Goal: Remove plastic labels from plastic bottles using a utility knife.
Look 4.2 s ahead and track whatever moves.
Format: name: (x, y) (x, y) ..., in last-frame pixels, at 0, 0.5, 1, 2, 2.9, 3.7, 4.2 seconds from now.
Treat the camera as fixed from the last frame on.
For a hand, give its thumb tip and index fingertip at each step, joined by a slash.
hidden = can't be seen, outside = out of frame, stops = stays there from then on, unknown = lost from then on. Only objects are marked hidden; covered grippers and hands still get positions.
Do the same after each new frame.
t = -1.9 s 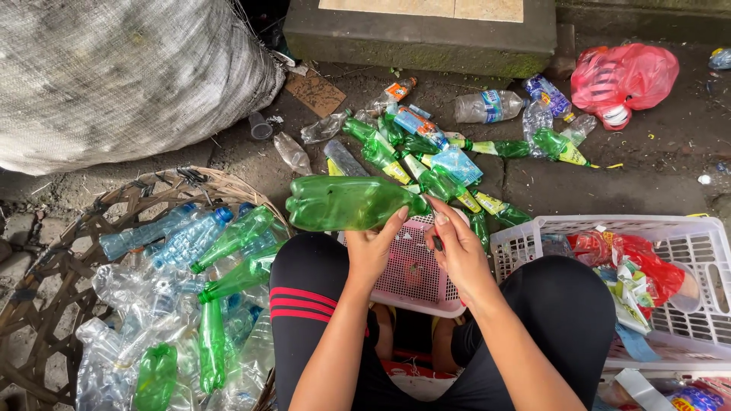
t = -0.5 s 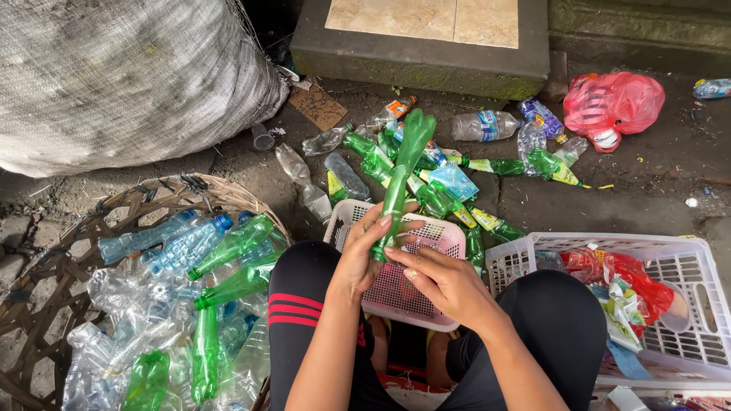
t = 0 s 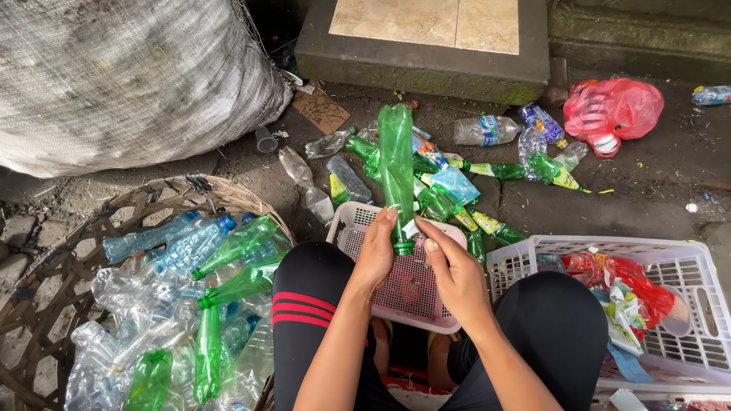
green plastic bottle without label: (397, 174) (430, 181) (441, 196) stops
red utility knife: (557, 291) (672, 317) (665, 372) (579, 381) hidden hidden (599, 258)
small white label scrap: (410, 228) (683, 257) (671, 323) (578, 360) hidden hidden hidden
left hand: (390, 214)/(406, 206) (403, 228)/(412, 203) (421, 235)/(423, 207) (421, 228)/(424, 211) (420, 228)/(424, 212) (419, 225)/(424, 215) (414, 242)/(425, 217)
right hand: (427, 245)/(420, 220) (711, 276)/(678, 280) (697, 341)/(692, 322) (573, 373)/(593, 360) (565, 378)/(575, 358) (591, 368)/(580, 368) (590, 260)/(591, 237)

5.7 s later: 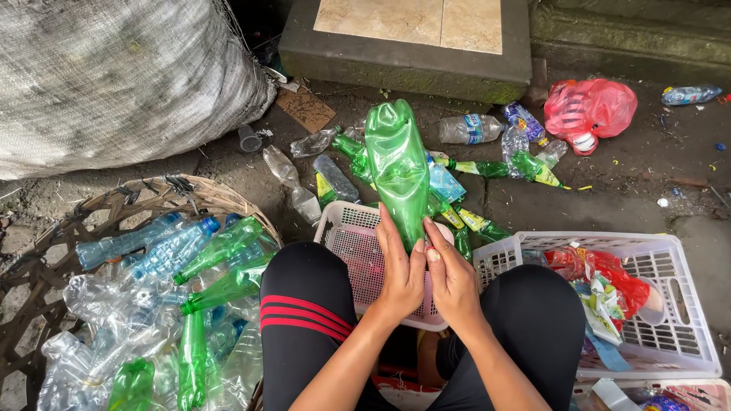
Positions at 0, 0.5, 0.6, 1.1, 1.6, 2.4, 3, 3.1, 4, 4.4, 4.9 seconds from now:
green plastic bottle without label: (400, 174) (412, 175) (411, 175) (400, 173) (402, 178) (420, 177) (444, 184) (455, 189) (461, 220) (454, 250) (389, 208)
red utility knife: (429, 245) (437, 263) (438, 263) (432, 247) (436, 254) (472, 263) (481, 265) (478, 265) (669, 311) (591, 257) (439, 259)
left hand: (420, 244)/(383, 208) (418, 243)/(388, 205) (417, 243)/(389, 205) (421, 246)/(381, 207) (422, 246)/(383, 210) (430, 251)/(392, 211) (437, 256)/(411, 211) (432, 250)/(415, 209) (408, 237)/(433, 236) (400, 219)/(414, 232) (375, 166)/(375, 163)
right hand: (430, 251)/(429, 222) (450, 247)/(442, 223) (452, 250)/(447, 226) (435, 256)/(432, 225) (444, 251)/(438, 228) (447, 249)/(448, 229) (462, 243)/(460, 240) (461, 244)/(459, 241) (641, 303)/(643, 303) (558, 252)/(550, 221) (414, 253)/(416, 230)

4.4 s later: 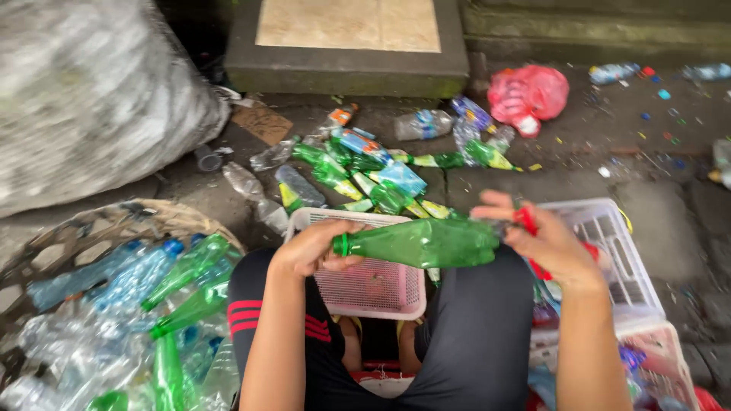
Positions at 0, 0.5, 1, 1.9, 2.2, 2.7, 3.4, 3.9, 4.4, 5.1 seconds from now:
green plastic bottle without label: (420, 243) (353, 210) (417, 179) (394, 171) (172, 261) (143, 357) stops
red utility knife: (530, 231) (400, 253) (434, 245) (474, 254) (466, 243) (470, 209) (422, 218) (377, 208) (393, 193) (334, 202)
green bottle with yellow-green label: (356, 207) (356, 207) (356, 207) (356, 207) (356, 207) (356, 207) (356, 207) (356, 207) (356, 207) (327, 201)
left hand: (355, 219)/(372, 230) (322, 171)/(324, 168) (372, 173)/(354, 174) (361, 245)/(365, 245) (175, 303)/(202, 285) (304, 255)/(306, 242) (349, 226)/(329, 224) (352, 219)/(331, 215) (357, 218)/(337, 214) (369, 240)/(348, 229)
right hand: (502, 230)/(492, 202) (374, 250)/(375, 228) (411, 222)/(418, 214) (474, 208)/(454, 202) (470, 210)/(458, 199) (462, 186)/(460, 184) (418, 224)/(428, 226) (377, 216)/(383, 206) (390, 203)/(398, 201) (340, 210)/(335, 197)

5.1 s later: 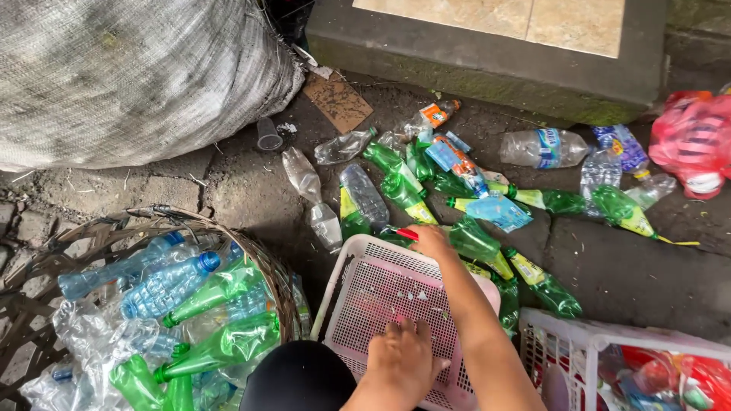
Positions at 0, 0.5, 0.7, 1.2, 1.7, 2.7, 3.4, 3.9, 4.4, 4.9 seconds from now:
red utility knife: (405, 234) (447, 211) (498, 239) outside outside outside outside outside outside outside
green bottle with yellow-green label: (397, 239) (421, 212) (457, 247) outside outside outside outside outside outside outside
left hand: (447, 366)/(420, 327) (440, 325)/(411, 317) (398, 273)/(431, 291) outside/(492, 391) outside/(478, 402) (447, 405)/(445, 357) (433, 359)/(439, 350) (437, 354)/(442, 349) outside/(492, 395) (438, 381)/(450, 349)
right hand: (410, 247)/(408, 228) (425, 230)/(436, 206) (461, 263)/(474, 222) (535, 398)/(537, 366) outside/(499, 396) outside/(473, 401) outside outside outside outside

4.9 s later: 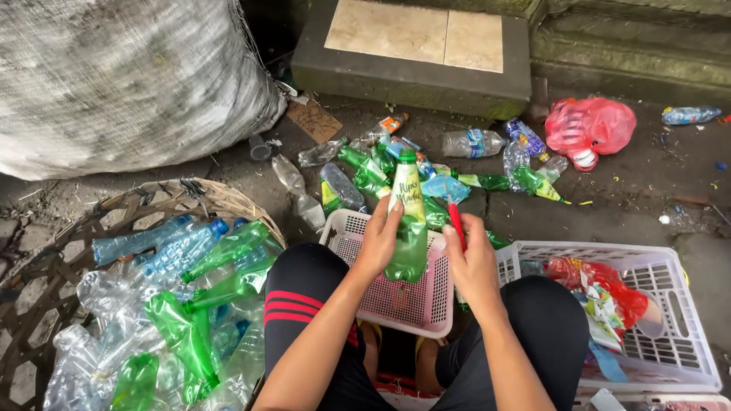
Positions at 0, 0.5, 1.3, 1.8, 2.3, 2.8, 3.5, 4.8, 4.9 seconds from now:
red utility knife: (457, 226) (452, 225) (431, 213) (420, 223) (410, 226) (403, 235) (431, 244) (451, 222) (454, 230)
green bottle with yellow-green label: (407, 219) (422, 231) (414, 230) (406, 226) (396, 223) (393, 218) (381, 213) (424, 250) (408, 245)
left hand: (400, 205)/(407, 197) (420, 218)/(415, 212) (409, 217)/(404, 213) (401, 214)/(395, 212) (392, 209)/(386, 215) (387, 205)/(380, 212) (363, 192)/(367, 201) (411, 229)/(410, 239) (394, 221)/(397, 231)
right hand: (447, 228)/(459, 218) (444, 232)/(456, 205) (424, 230)/(441, 198) (413, 239)/(429, 207) (404, 248)/(419, 217) (398, 255)/(414, 226) (423, 251)/(433, 222) (448, 225)/(457, 200) (455, 233)/(457, 218)

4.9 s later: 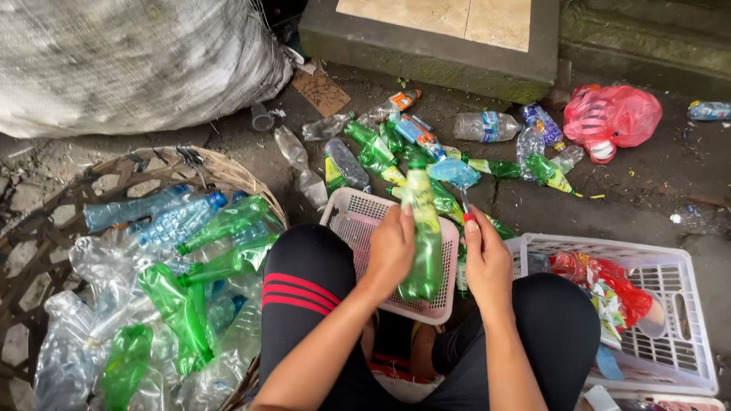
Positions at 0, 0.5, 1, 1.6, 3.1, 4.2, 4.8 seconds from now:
red utility knife: (469, 220) (471, 229) (470, 240) (496, 248) outside outside (629, 405)
green bottle with yellow-green label: (420, 234) (424, 234) (435, 242) (445, 204) (681, 339) (667, 344) (662, 332)
left hand: (407, 208)/(409, 218) (428, 216)/(417, 215) (423, 216)/(433, 217) (428, 216)/(428, 205) (699, 340)/(665, 331) (679, 340)/(658, 327) (677, 325)/(648, 314)
right hand: (471, 224)/(474, 208) (461, 226)/(461, 221) (444, 238)/(445, 230) (485, 221)/(477, 224) (621, 393)/(623, 381) (610, 406)/(627, 385) (618, 395)/(639, 377)

